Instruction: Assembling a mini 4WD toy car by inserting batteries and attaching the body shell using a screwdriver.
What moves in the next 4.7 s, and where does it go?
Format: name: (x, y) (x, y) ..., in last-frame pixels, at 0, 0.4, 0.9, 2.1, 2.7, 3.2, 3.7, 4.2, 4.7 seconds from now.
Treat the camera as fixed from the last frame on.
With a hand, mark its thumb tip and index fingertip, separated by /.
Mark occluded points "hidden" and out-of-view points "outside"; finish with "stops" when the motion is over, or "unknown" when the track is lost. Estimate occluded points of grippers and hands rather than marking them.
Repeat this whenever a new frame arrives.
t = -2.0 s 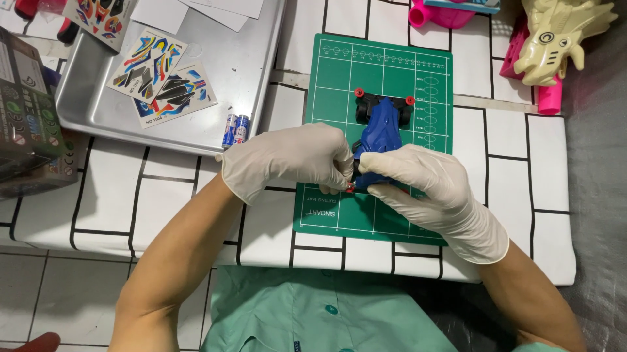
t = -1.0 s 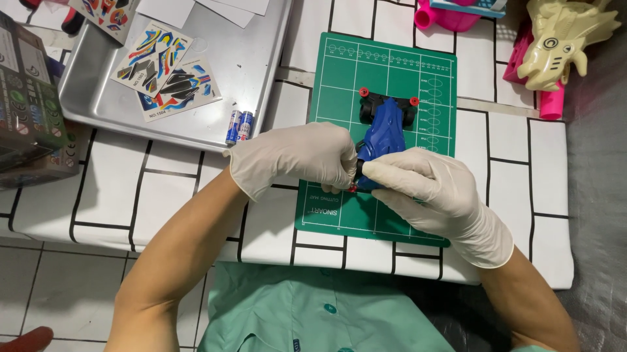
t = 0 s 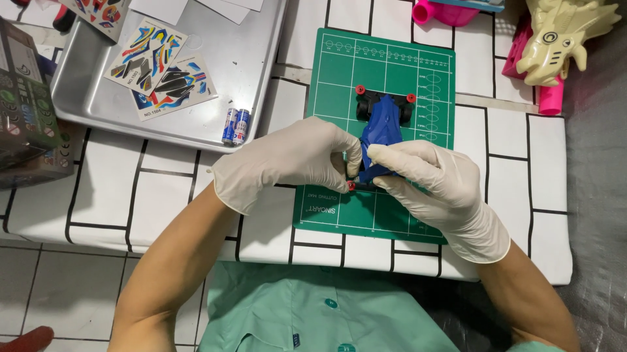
blue-handled screwdriver: (380, 171) (378, 176) (373, 182) hidden hidden hidden (374, 184) (415, 158) (463, 130)
left hand: (343, 191)/(351, 175) (348, 195)/(353, 183) (347, 195)/(353, 185) (348, 194)/(356, 187) (349, 194)/(356, 189) (351, 192)/(357, 187) (350, 191)/(357, 186) (345, 187)/(350, 183) (231, 65)/(235, 51)
right hand: (379, 172)/(377, 151) (377, 177)/(374, 156) (374, 180)/(362, 162) (375, 189)/(358, 177) (378, 192)/(363, 175) (371, 196)/(359, 178) (376, 188)/(370, 167) (408, 157)/(436, 122) (462, 131)/(499, 90)

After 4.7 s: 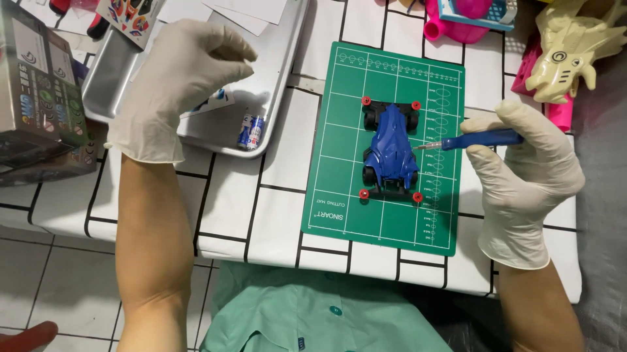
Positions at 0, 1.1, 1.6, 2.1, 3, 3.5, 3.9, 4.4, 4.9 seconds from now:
blue-handled screwdriver: (470, 141) (467, 139) (436, 149) (434, 149) (435, 155) (461, 134) (422, 85) (388, 74) (385, 78)
tiny dark screw: hidden hidden (388, 147) (388, 146) (398, 149) (404, 134) (383, 104) (362, 97) (363, 99)
left hand: (250, 73)/(254, 60) (350, 114)/(358, 113) (382, 145)/(382, 145) (383, 145)/(382, 145) (391, 145)/(397, 148) (364, 91)/(365, 68) (357, 77)/(353, 68) (358, 78)/(354, 70) (359, 85)/(359, 72)
right hand: (469, 142)/(507, 104) (471, 146)/(505, 110) (438, 154)/(454, 129) (435, 149)/(447, 131) (442, 151)/(444, 135) (459, 139)/(507, 99) (424, 85)/(434, 47) (394, 72)/(385, 41) (389, 76)/(381, 49)

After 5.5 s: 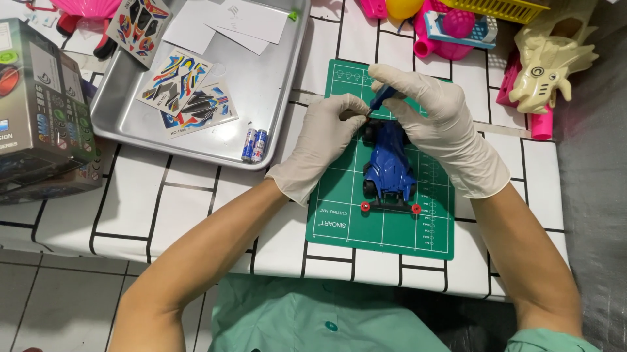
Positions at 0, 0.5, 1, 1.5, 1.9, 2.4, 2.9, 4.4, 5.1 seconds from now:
right hand: (386, 93)/(376, 71) (387, 96)/(377, 69) (380, 98)/(380, 70) (374, 104)/(384, 64) (382, 96)/(381, 68) (379, 101)/(382, 77) (381, 98)/(386, 77) (379, 103)/(381, 67) (378, 112)/(377, 71)

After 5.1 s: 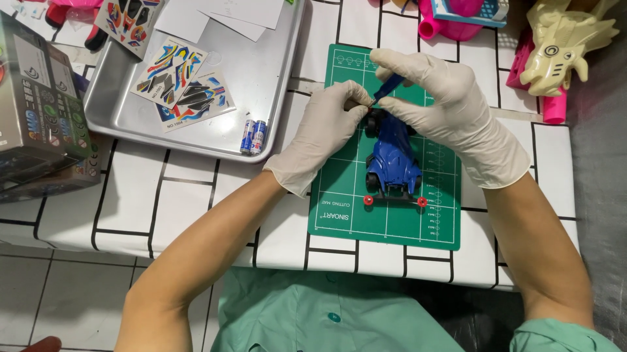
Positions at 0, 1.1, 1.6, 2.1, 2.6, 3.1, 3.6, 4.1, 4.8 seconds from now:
blue-handled screwdriver: (388, 86) (480, 86) (507, 79) (508, 80) (488, 92) (468, 110) (461, 125) (454, 127) (455, 141)
left hand: (363, 109)/(368, 106) (360, 98)/(372, 94) (250, 95)/(256, 90) (243, 113)/(255, 108) (341, 109)/(349, 93) (389, 139)/(395, 100) (396, 146)/(402, 94) (396, 147)/(404, 98) (404, 149)/(414, 95)
right hand: (379, 99)/(378, 55) (479, 81)/(503, 38) (507, 74)/(539, 43) (505, 77)/(543, 40) (484, 90)/(517, 51) (463, 108)/(495, 69) (457, 126)/(484, 85) (451, 133)/(472, 96) (442, 141)/(470, 116)

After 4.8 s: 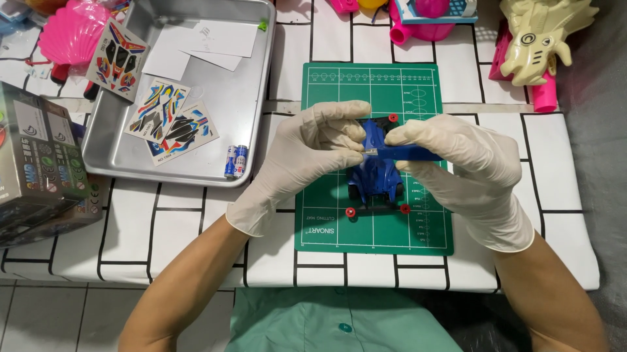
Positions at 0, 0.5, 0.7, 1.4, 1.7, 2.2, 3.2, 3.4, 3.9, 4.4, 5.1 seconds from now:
blue-handled screwdriver: (404, 153) (414, 144) (426, 128) (414, 99) (414, 98) (413, 98) (406, 94) (406, 94) (402, 92) stops
left hand: (363, 163)/(366, 110) (366, 168)/(366, 107) (357, 138)/(361, 106) (379, 178)/(381, 143) stops
right hand: (396, 153)/(410, 128) (406, 145)/(432, 104) (417, 130)/(451, 82) (409, 95)/(419, 66) (410, 95)/(420, 65) (407, 98)/(413, 67) (397, 91)/(405, 69) (388, 92)/(402, 77) (389, 92)/(394, 59) (408, 87)/(390, 68) (400, 91)/(397, 66)

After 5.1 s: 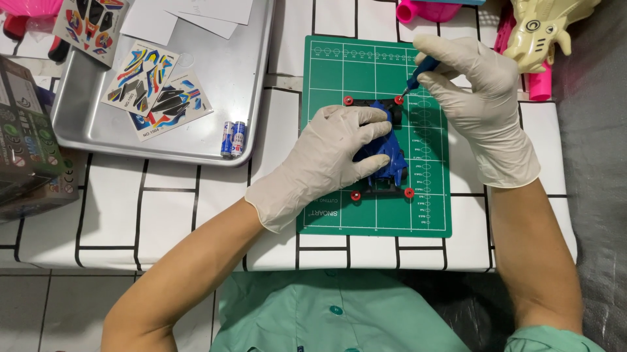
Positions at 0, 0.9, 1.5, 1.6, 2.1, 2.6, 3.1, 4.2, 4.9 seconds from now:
blue-handled screwdriver: (419, 72) (420, 74) (422, 74) (423, 74) (424, 74) (426, 75) (457, 68) (470, 66) (457, 99)
left hand: (387, 160)/(390, 126) (386, 160)/(390, 126) (387, 159)/(389, 125) (387, 160)/(390, 125) (386, 159)/(388, 124) (386, 159)/(389, 124) (389, 150)/(392, 112) (181, 95)/(194, 86) (359, 121)/(369, 67)
right hand: (418, 69)/(421, 40) (422, 72)/(426, 40) (423, 72)/(426, 38) (417, 73)/(429, 38) (419, 72)/(430, 37) (413, 76)/(429, 41) (439, 65)/(471, 25) (457, 63)/(486, 25) (448, 110)/(482, 55)

